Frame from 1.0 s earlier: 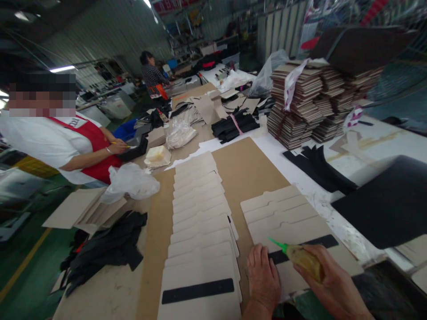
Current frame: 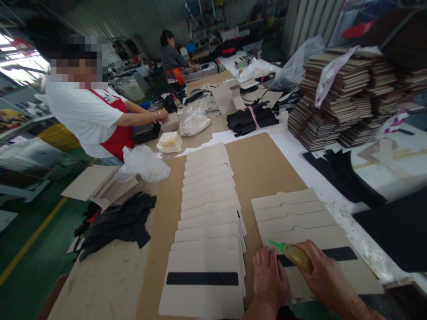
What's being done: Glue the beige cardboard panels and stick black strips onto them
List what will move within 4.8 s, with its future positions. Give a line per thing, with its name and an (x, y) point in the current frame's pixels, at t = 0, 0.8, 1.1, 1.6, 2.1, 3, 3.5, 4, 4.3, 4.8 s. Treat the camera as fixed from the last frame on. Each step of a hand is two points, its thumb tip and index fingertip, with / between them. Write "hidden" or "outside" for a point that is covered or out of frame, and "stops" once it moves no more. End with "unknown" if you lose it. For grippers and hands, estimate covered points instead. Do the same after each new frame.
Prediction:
yellow glue bottle with green nozzle: (297, 256) (290, 254) (292, 254) (293, 254) (301, 253) (341, 251) (371, 249) (367, 253) (339, 261) (307, 260)
right hand: (298, 258)/(297, 252) (298, 254)/(289, 247) (301, 255)/(291, 248) (303, 257)/(291, 249) (311, 256)/(299, 246) (341, 252)/(340, 247) (371, 251)/(369, 245) (366, 253)/(366, 248) (341, 264)/(339, 254) (313, 264)/(306, 253)

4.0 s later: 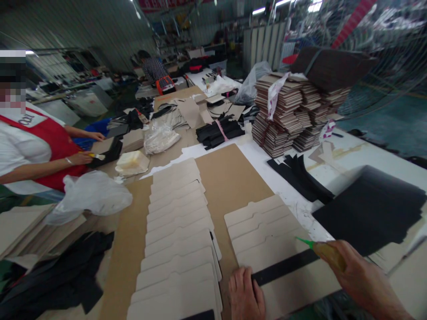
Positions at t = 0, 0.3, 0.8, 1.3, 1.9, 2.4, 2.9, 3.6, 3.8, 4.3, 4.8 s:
yellow glue bottle with green nozzle: (327, 253) (306, 269) (279, 276) (323, 260) (322, 257) (319, 234) (314, 236) (293, 247) (294, 246) (283, 252) (257, 264)
right hand: (326, 255)/(325, 248) (308, 272)/(305, 262) (285, 279)/(277, 268) (323, 263)/(326, 254) (317, 258)/(324, 254) (313, 234)/(323, 232) (312, 239)/(317, 233) (295, 248)/(295, 241) (294, 249)/(294, 241) (283, 254)/(282, 246) (267, 267)/(256, 257)

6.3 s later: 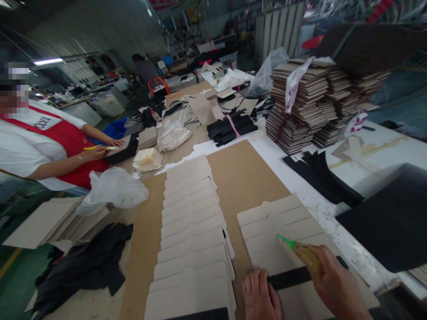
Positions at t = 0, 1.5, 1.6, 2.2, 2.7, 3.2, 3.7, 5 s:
yellow glue bottle with green nozzle: (307, 256) (304, 254) (296, 255) (269, 242) (268, 241) (270, 236) (278, 235) (291, 234)
left hand: (266, 286)/(268, 272) (264, 287)/(268, 272) (263, 287)/(268, 272) (262, 286)/(266, 274) (239, 254)/(244, 242) (240, 251)/(243, 237) stops
right hand: (309, 259)/(308, 251) (307, 255)/(305, 247) (297, 256)/(295, 249) (270, 243)/(268, 236) (270, 241)/(267, 234) (277, 237)/(269, 231) (283, 238)/(275, 230) (298, 235)/(291, 227)

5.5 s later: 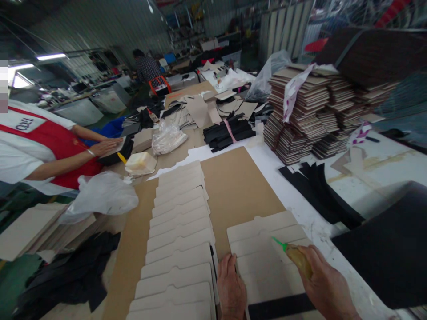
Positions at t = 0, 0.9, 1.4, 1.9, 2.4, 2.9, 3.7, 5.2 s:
yellow glue bottle with green nozzle: (298, 259) (315, 252) (318, 240) (305, 232) (296, 234) (289, 234) (256, 245) (272, 241)
right hand: (302, 261)/(299, 250) (314, 254)/(315, 246) (309, 241)/(319, 236) (304, 231)/(309, 226) (295, 236)/(297, 230) (287, 237)/(288, 229) (260, 246)/(254, 237) (277, 243)/(274, 234)

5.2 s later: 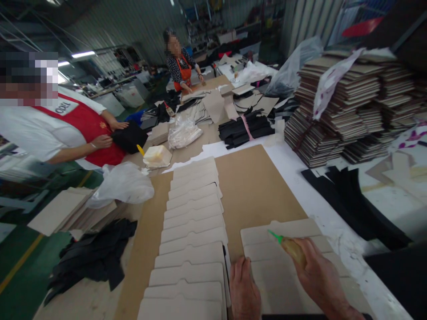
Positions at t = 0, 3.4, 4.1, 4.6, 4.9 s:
yellow glue bottle with green nozzle: (293, 250) hidden outside outside outside
left hand: (243, 278)/(249, 260) outside outside stops

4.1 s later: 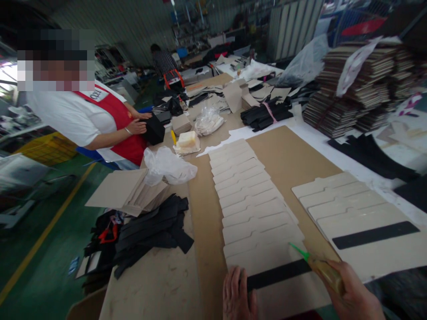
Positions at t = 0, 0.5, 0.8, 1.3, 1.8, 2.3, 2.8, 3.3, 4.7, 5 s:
yellow glue bottle with green nozzle: (326, 272) (324, 271) (317, 272) (310, 276) (285, 279) (267, 282) (258, 283) (258, 283) (255, 268) (255, 266)
left hand: (248, 290)/(244, 272) (247, 291)/(244, 272) (246, 290)/(245, 272) (245, 291)/(243, 274) (244, 293)/(244, 278) (245, 295)/(244, 280) (237, 301)/(239, 283) (235, 301)/(237, 282) (236, 300)/(237, 279) (236, 300)/(236, 279)
right hand: (322, 276)/(326, 265) (329, 277)/(326, 266) (325, 277)/(320, 265) (316, 283)/(309, 270) (292, 285)/(282, 270) (276, 284)/(266, 272) (266, 286)/(254, 275) (268, 286)/(256, 274) (255, 270)/(254, 262) (259, 268)/(252, 260)

